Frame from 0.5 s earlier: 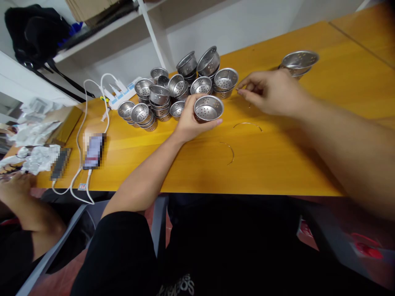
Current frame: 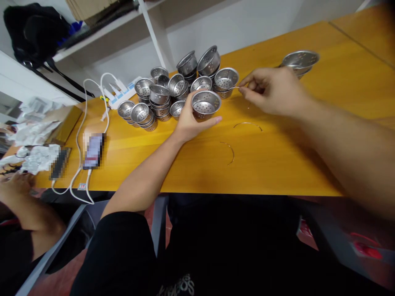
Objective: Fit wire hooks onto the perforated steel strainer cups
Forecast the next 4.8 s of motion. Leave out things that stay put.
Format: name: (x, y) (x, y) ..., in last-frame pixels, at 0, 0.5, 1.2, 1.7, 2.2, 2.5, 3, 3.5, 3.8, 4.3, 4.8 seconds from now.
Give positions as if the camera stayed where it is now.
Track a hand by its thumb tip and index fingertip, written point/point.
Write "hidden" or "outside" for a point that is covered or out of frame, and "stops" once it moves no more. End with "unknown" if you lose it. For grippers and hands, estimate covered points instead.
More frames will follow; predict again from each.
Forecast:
perforated steel strainer cup: (206, 104) (206, 109) (210, 111) (210, 108) (208, 109) (210, 110) (211, 107) (210, 113) stops
thin curved wire hook: (234, 87) (234, 90) (234, 90) (234, 91) (234, 91) (234, 91) (224, 99) stops
left hand: (217, 117)/(207, 87) (220, 119)/(207, 89) (223, 121)/(212, 98) (218, 118)/(211, 93) (218, 122)/(210, 93) (218, 121)/(212, 96) (219, 117)/(212, 96) (222, 125)/(212, 101) (220, 123)/(210, 96) (223, 121)/(211, 97) (225, 118)/(214, 97)
right hand: (236, 91)/(236, 90) (229, 94)/(233, 94) (229, 95)/(233, 95) (230, 95)/(233, 95) (231, 95)/(233, 95) (229, 94)/(234, 95) (217, 104)/(225, 105) stops

